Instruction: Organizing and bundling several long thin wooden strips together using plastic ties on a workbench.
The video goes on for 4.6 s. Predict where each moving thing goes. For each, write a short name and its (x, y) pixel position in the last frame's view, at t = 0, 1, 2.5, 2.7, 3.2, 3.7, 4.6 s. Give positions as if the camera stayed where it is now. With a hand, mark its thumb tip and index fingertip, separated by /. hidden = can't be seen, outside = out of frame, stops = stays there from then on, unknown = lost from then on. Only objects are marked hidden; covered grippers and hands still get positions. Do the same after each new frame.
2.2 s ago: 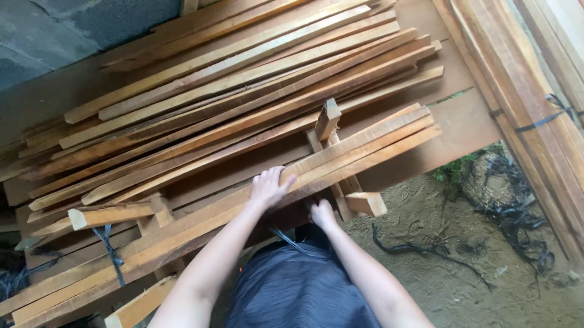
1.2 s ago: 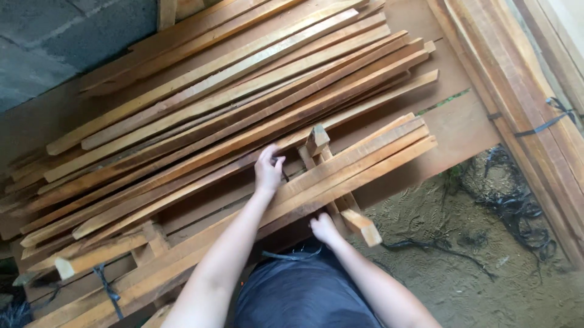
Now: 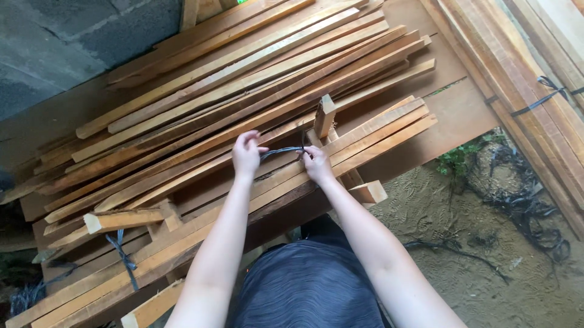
dark plastic tie: (290, 151) (311, 134) (294, 151) (293, 145) (296, 147) (296, 153) (298, 154)
left hand: (256, 142)/(261, 134) (294, 144)/(297, 149) (302, 153)/(301, 160) (300, 147)/(295, 151) (298, 146)/(301, 151) (290, 147)/(297, 156) (299, 149)/(299, 156)
right hand: (303, 155)/(297, 152) (307, 115)/(296, 129) (299, 159)/(298, 161) (298, 153)/(297, 159) (300, 153)/(297, 158) (305, 154)/(303, 159) (302, 151)/(301, 161)

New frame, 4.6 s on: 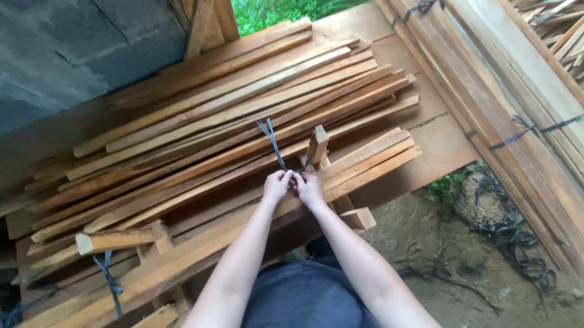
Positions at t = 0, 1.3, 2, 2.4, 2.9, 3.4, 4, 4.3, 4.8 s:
dark plastic tie: (290, 174) (292, 173) (288, 178) (288, 174) (287, 178) (292, 180) (291, 183) stops
right hand: (294, 172)/(293, 181) (296, 180)/(291, 170) (289, 185)/(285, 187) (290, 179)/(290, 173) (291, 182)/(291, 186) (295, 196)/(296, 198) (297, 189)/(293, 189) (299, 196)/(296, 198) (302, 197)/(299, 199)

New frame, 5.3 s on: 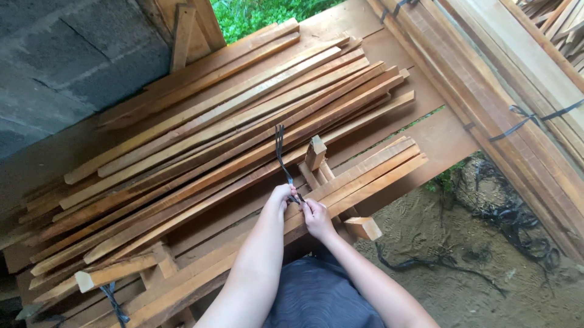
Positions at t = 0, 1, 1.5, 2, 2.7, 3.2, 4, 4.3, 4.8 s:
dark plastic tie: (297, 196) (291, 188) (292, 185) (296, 185) (293, 181) (291, 197) (285, 185) (291, 181) (298, 187)
left hand: (291, 187)/(296, 188) (284, 184)/(291, 190) (289, 176)/(294, 181) (289, 181)/(294, 198) (285, 174)/(292, 177) (282, 180)/(285, 181) (278, 172)/(283, 174) (269, 167)/(263, 183) (294, 179)/(296, 186)
right hand: (304, 205)/(300, 212) (298, 191)/(293, 194) (292, 192)/(290, 193) (295, 185)/(294, 192) (300, 189)/(298, 179) (296, 204)/(291, 202) (283, 189)/(286, 189) (290, 185)/(288, 189) (295, 182)/(294, 189)

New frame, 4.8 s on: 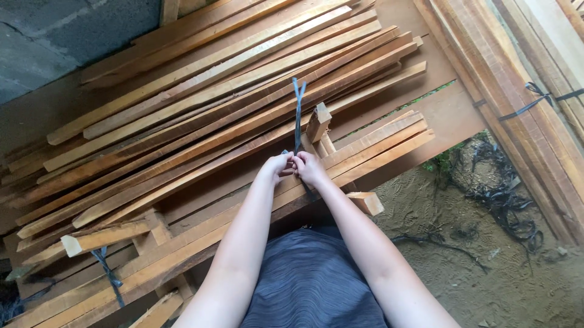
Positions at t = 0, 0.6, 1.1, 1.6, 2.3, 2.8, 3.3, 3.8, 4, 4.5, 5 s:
dark plastic tie: (297, 161) (298, 157) (297, 163) (299, 163) (297, 163) (295, 158) (294, 173) (296, 174) (297, 173) (295, 163) (298, 166)
left hand: (292, 154)/(295, 161) (283, 149)/(292, 155) (292, 150)/(294, 157) (295, 159)/(293, 157) (297, 157)/(293, 160) (296, 153)/(293, 158) (289, 155)/(286, 155) (289, 153)/(287, 156) (291, 150)/(289, 154) (292, 162)/(289, 159) (298, 175)/(297, 174)
right hand: (295, 156)/(293, 163) (295, 153)/(293, 160) (297, 152)/(297, 158) (294, 159)/(300, 152) (294, 168)/(298, 174) (297, 162)/(302, 165) (298, 188)/(303, 193) (299, 191)/(307, 195) (301, 188)/(306, 192) (292, 156)/(293, 155) (287, 152)/(288, 154)

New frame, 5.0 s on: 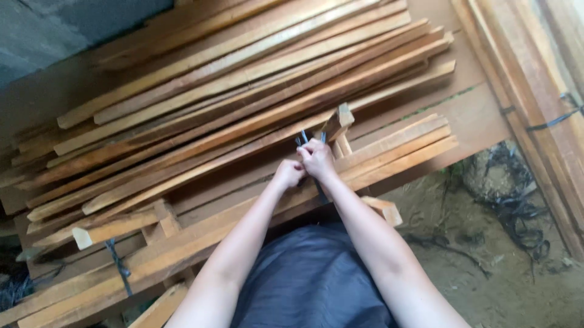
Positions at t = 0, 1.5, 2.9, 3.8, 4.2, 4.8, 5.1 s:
bundle of long wooden strips: (230, 230) (234, 231) (229, 231) (216, 227) (212, 217) stops
thin black plastic tie strand: (50, 272) (50, 272) (50, 272) (50, 272) (50, 272) (50, 272) (44, 258)
left hand: (307, 171)/(306, 170) (293, 221)/(287, 178) (236, 242)/(224, 205) (237, 224)/(219, 202) (91, 266)/(76, 258) outside/(35, 325) outside/(23, 315)
right hand: (299, 148)/(299, 151) (307, 214)/(305, 173) (248, 241)/(235, 202) (235, 234)/(223, 204) (119, 290)/(108, 273) (1, 316)/(26, 293) (8, 288)/(28, 283)

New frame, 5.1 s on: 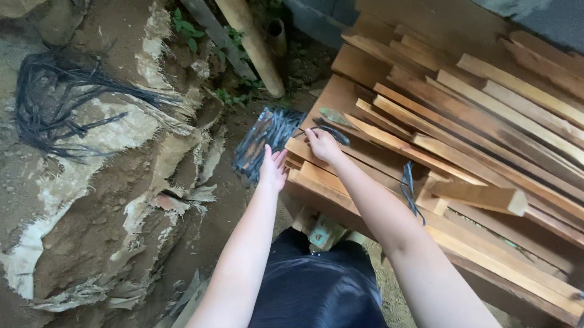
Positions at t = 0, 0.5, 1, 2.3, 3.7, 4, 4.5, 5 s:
bundle of long wooden strips: (484, 255) (484, 255) (484, 255) (472, 277) (472, 284) (470, 281) (465, 279) (466, 284)
thin black plastic tie strand: (328, 133) (303, 121) (306, 138) hidden hidden hidden hidden hidden
left hand: (263, 142)/(276, 150) (261, 151)/(269, 154) (285, 156)/(287, 158) (403, 262)/(426, 224) (499, 307)/(481, 269) (503, 310)/(486, 272) (505, 312)/(490, 274) (499, 311)/(487, 275)
right hand: (306, 131)/(306, 137) (296, 125)/(296, 134) (311, 138)/(313, 142) (441, 284)/(463, 244) (534, 320)/(528, 304) (536, 321)/(531, 300) stops

